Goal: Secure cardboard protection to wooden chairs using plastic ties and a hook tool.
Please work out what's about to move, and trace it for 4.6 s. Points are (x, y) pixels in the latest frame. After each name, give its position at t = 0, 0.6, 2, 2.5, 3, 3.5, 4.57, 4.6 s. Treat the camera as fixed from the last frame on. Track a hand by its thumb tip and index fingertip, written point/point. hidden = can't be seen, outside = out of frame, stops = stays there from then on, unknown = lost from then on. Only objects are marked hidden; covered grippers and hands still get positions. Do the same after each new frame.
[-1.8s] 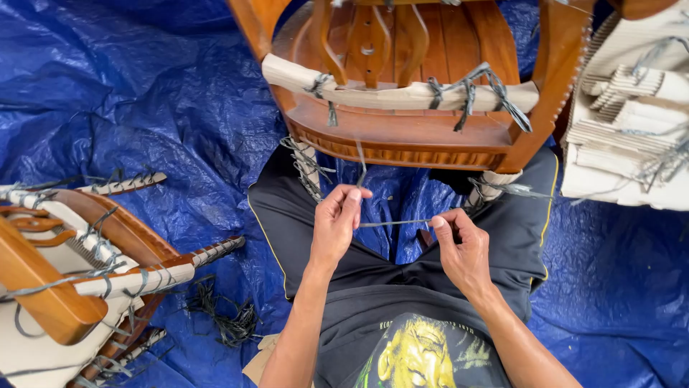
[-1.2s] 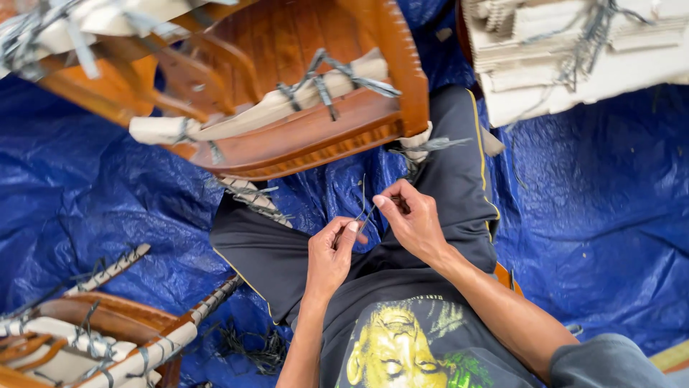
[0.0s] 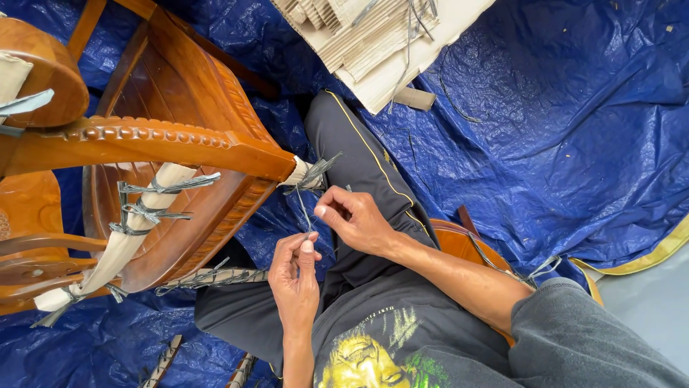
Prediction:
single gray plastic tie: (308, 221) (293, 247) (126, 312) (71, 285) (43, 254) (21, 302) (28, 280) (24, 279)
left hand: (308, 242)/(315, 236) (274, 246)/(281, 239) (125, 339)/(122, 331) outside (23, 259)/(25, 255) (18, 301)/(15, 300) (19, 291)/(20, 293) (16, 291)/(19, 295)
right hand: (319, 210)/(323, 212) (305, 257)/(309, 253) (127, 296)/(125, 301) (84, 261)/(84, 262) (72, 264)/(83, 268) (59, 315)/(69, 323) (80, 280)/(80, 271) (78, 279)/(77, 268)

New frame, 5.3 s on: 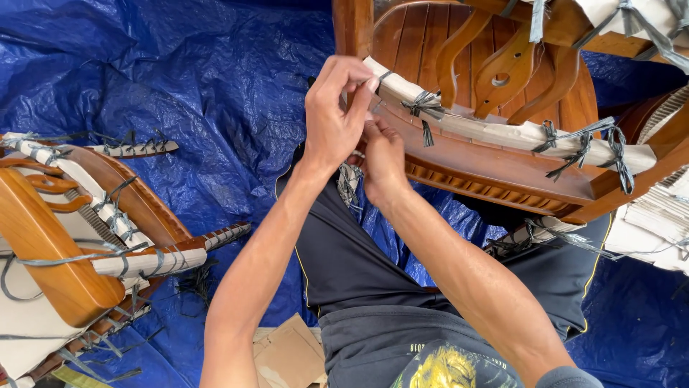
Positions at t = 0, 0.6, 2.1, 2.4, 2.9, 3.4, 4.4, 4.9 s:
single gray plastic tie: (382, 79) (388, 86) (382, 95) (375, 93) (379, 92) (382, 91) (371, 95) (381, 91)
left hand: (378, 81)/(373, 81) (375, 101)/(368, 104) (385, 106)/(385, 100) (367, 84)/(386, 109) (346, 106)/(352, 108) (357, 108)/(364, 114) (360, 88)/(357, 95) (373, 101)/(369, 99)
right hand: (369, 114)/(357, 118) (363, 149)/(365, 147) (388, 97)/(384, 91) (387, 97)/(381, 87) (410, 67)/(411, 60) (401, 91)/(416, 79) (381, 89)/(377, 85) (376, 77)/(382, 77)

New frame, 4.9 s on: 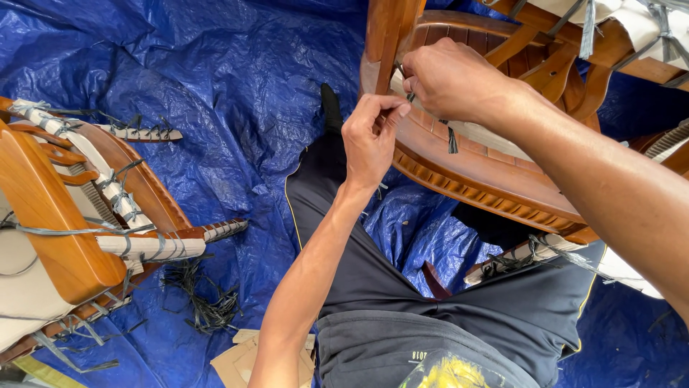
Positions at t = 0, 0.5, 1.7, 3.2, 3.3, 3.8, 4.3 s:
single gray plastic tie: (409, 95) (406, 98) (404, 81) (424, 118) stops
left hand: (402, 103)/(399, 100) (379, 94)/(382, 81) (404, 84)/(406, 75) (375, 222)/(376, 217) (382, 226)/(383, 221) (387, 236)/(387, 231) (384, 238)/(386, 235)
right hand: (407, 80)/(413, 81) (409, 87)/(409, 87) (428, 83)/(424, 75) (489, 284)/(490, 279) (479, 297)/(479, 292) outside outside

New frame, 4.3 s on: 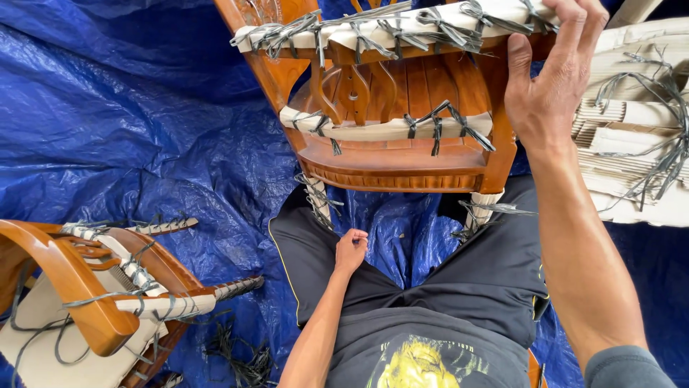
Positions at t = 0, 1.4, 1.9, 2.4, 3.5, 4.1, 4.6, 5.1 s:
carved wooden armchair with partial cardboard wrapping: (398, 99) (393, 110) (382, 148) (373, 158) (366, 165) (368, 145) stops
right hand: (516, 33)/(548, 6) (507, 98)/(495, 112) (482, 93)/(471, 104) (474, 115)/(462, 129) (457, 133)/(457, 146) (458, 133)/(459, 143) (459, 138)/(461, 145) (459, 145)/(461, 150)

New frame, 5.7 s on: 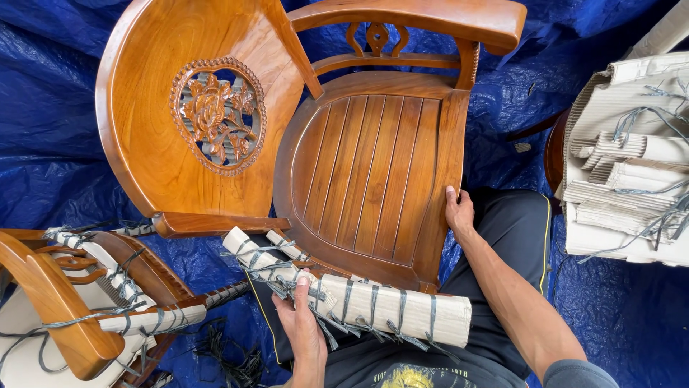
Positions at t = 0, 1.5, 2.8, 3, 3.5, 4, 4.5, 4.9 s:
carved wooden armchair with partial cardboard wrapping: (357, 170) (358, 153) (352, 127) (350, 132) (354, 148) (366, 141) (383, 143) (383, 143)
left hand: (302, 279)/(289, 272) (282, 286)/(278, 282) (209, 106)/(201, 123) (215, 101)/(202, 116) (226, 107)/(198, 119) (222, 81)/(185, 72) (467, 285)/(445, 254) (465, 299)/(449, 267)
right hand: (449, 186)/(453, 188) outside (504, 83)/(495, 103) (509, 119)/(498, 136) (508, 159)/(497, 171) (511, 154)/(503, 151) (540, 203)/(545, 187) outside

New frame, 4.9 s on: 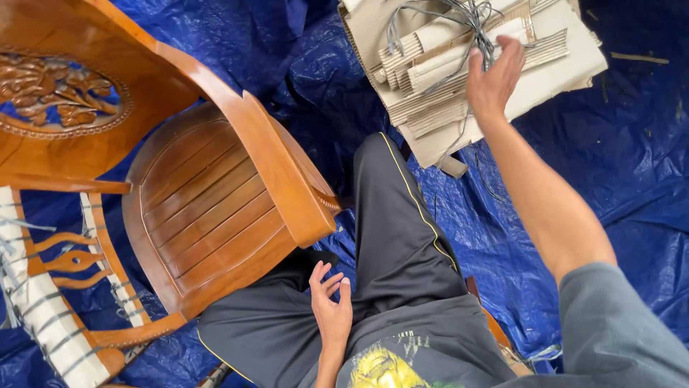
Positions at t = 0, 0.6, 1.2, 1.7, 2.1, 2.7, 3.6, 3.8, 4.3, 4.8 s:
bundle of gray plastic ties: (476, 24) (593, 59) (517, 40) (479, 46) (506, 29) (415, 133) (529, 138) (529, 132) (530, 117) (473, 147)
tan folded cardboard piece: hidden (465, 52) (465, 52) (484, 54) (480, 26) (357, 138) (517, 103) (510, 110) (512, 81) (491, 59)
off-white folded cardboard strip: (463, 60) (463, 60) (463, 60) (463, 60) (463, 60) (463, 60) (463, 60) (473, 63) (464, 17) (400, 162)
left hand: (345, 281)/(320, 261) (351, 273)/(335, 257) (354, 272)/(335, 255) (355, 272)/(337, 254) (356, 273)/(336, 255) (308, 276)/(298, 264) (406, 143)/(393, 130) (420, 105)/(394, 95) (401, 67)/(397, 70) (363, 212)/(367, 207)
right hand: (475, 54)/(497, 42) (573, 51)/(578, 58) (482, 68)/(532, 31) (477, 59)/(481, 42) (490, 12)/(495, 17) (406, 147)/(403, 134) (523, 134)/(516, 121) (511, 143)/(508, 136) (508, 119)/(506, 116) (471, 149)/(455, 146)

